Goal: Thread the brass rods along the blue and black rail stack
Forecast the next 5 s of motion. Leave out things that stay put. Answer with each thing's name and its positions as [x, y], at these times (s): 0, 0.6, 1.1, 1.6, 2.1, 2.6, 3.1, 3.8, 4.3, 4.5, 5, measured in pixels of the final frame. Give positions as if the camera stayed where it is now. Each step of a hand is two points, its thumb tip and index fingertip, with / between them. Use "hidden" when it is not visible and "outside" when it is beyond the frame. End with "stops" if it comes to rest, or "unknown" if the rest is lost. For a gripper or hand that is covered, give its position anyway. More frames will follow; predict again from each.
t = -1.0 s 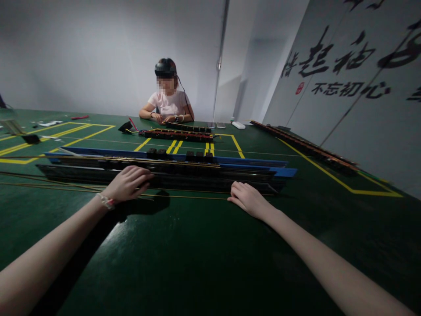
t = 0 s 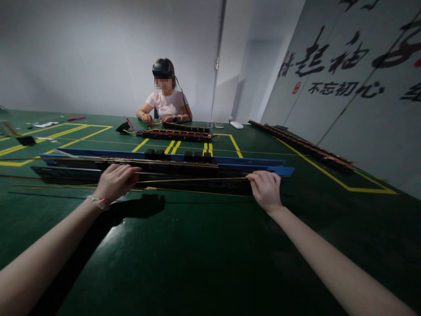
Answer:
long brass rod: [171, 181] [156, 179] [160, 178] [162, 178] [189, 162] [212, 162] [214, 164] [213, 165] [210, 165] [208, 164] [203, 164]
right hand: [250, 180]/[247, 178] [260, 175]/[254, 173] [249, 181]/[241, 174] [250, 180]/[245, 173] [252, 178]/[250, 168] [259, 173]/[254, 169] [264, 171]/[259, 170] [263, 172]/[260, 169] [257, 174]/[250, 167] stops

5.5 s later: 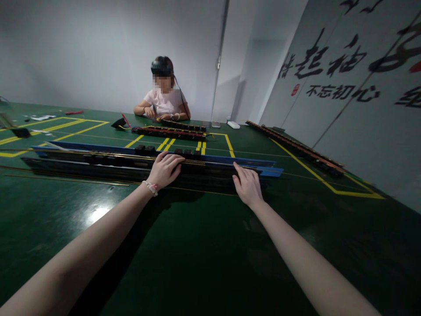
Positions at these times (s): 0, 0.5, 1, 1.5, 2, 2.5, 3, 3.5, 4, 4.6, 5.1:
long brass rod: [187, 161] [183, 161] [178, 160] [172, 159] [166, 159] [161, 158] [160, 157] [154, 156] [151, 157] stops
left hand: [180, 166]/[186, 160] [175, 166]/[180, 158] [162, 165]/[169, 156] [153, 169]/[160, 156] [137, 161]/[143, 155] [116, 158]/[121, 152] [119, 160]/[123, 151] [95, 154]/[99, 148] [98, 154]/[106, 151] [93, 153]/[97, 149] [94, 153]/[100, 150]
right hand: [235, 175]/[233, 163] [242, 172]/[242, 163] [234, 176]/[232, 162] [246, 172]/[244, 166] [242, 172]/[240, 164] [241, 173]/[238, 164] [238, 174]/[237, 163] [251, 170]/[249, 165] [247, 171]/[246, 165] [237, 175]/[236, 164] [250, 170]/[249, 166]

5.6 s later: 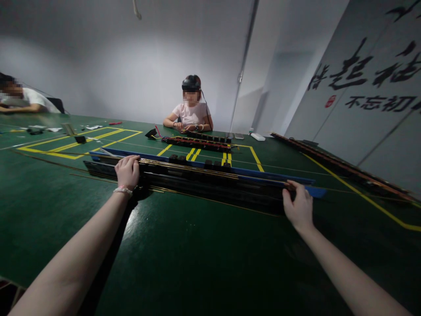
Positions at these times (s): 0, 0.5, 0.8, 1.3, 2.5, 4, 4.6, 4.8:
left hand: [137, 161]/[140, 158] [159, 170]/[163, 159] [175, 177]/[180, 164] [158, 169]/[162, 161] [168, 174]/[170, 162] [161, 169]/[162, 161] [168, 172]/[171, 163] [164, 170]/[166, 163]
right hand: [286, 189]/[286, 181] [268, 194]/[265, 181] [269, 194]/[264, 181] [268, 194]/[264, 180] [263, 197]/[264, 179] stops

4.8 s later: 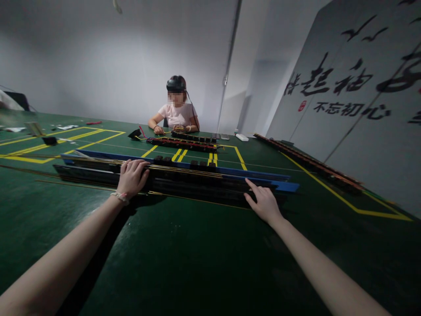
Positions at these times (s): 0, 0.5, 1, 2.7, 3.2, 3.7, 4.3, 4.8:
blue rail with black blocks: [180, 165] [180, 165] [180, 165] [181, 168] [181, 153] [177, 177] [163, 187] [169, 176]
long brass rod: [162, 167] [163, 167] [163, 166] [163, 155] stops
left hand: [148, 171]/[150, 164] [154, 177]/[159, 165] [146, 171]/[148, 164] [166, 155]/[157, 160] [161, 160]/[162, 140] [143, 179]/[142, 155] [128, 190]/[137, 168] [145, 177]/[145, 159]
right hand: [245, 193]/[246, 179] [246, 193]/[244, 192] [245, 193]/[244, 192] [232, 178]/[232, 179] [244, 162]/[244, 160] [265, 197]/[264, 194] [238, 206]/[238, 205] [229, 190]/[231, 189]

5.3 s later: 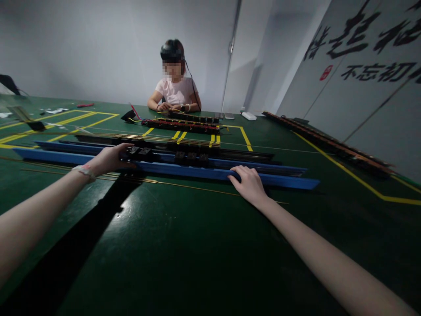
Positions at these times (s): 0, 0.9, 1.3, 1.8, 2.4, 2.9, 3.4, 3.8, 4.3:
short brass rod: [214, 191] [214, 191] [214, 191] [226, 198] [215, 209] [216, 205] stops
long brass rod: hidden [88, 172] [84, 175] [89, 170] [98, 171] [120, 178] [134, 178] [149, 178] [152, 166]
left hand: [137, 165]/[133, 145] [130, 173]/[128, 171] [134, 177]/[134, 176] [109, 171]/[108, 171] [139, 173]/[139, 175] [137, 179]/[142, 176] unknown
right hand: [230, 175]/[229, 172] [227, 184]/[225, 186] [225, 184]/[226, 186] [217, 195]/[226, 196] [208, 207]/[214, 206] [214, 194]/[212, 191] [215, 195]/[208, 188] [213, 197]/[205, 176] [244, 169]/[241, 160]

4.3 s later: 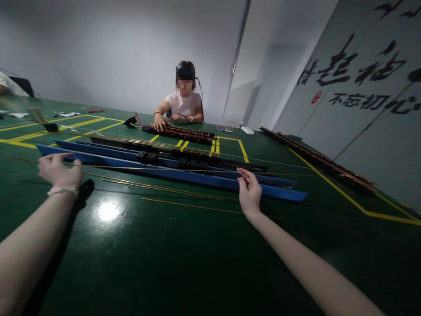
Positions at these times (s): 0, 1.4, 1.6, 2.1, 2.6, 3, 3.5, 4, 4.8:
long brass rod: [158, 170] [169, 163] [170, 164] [184, 164] [187, 165] [186, 165] [185, 165] [183, 165] [181, 164]
left hand: [82, 157]/[72, 155] [109, 159]/[92, 146] [151, 165]/[139, 145] [205, 179]/[209, 163] [201, 181]/[208, 164] [202, 183]/[210, 164] [201, 183]/[210, 164] [202, 183]/[210, 165] [195, 178]/[204, 165]
right hand: [240, 178]/[238, 169] [239, 178]/[241, 167] [238, 178]/[242, 166] [239, 178]/[241, 167] [237, 180]/[239, 171] [238, 179]/[242, 169] [237, 180]/[242, 168] [236, 180]/[238, 169] [228, 183]/[229, 168]

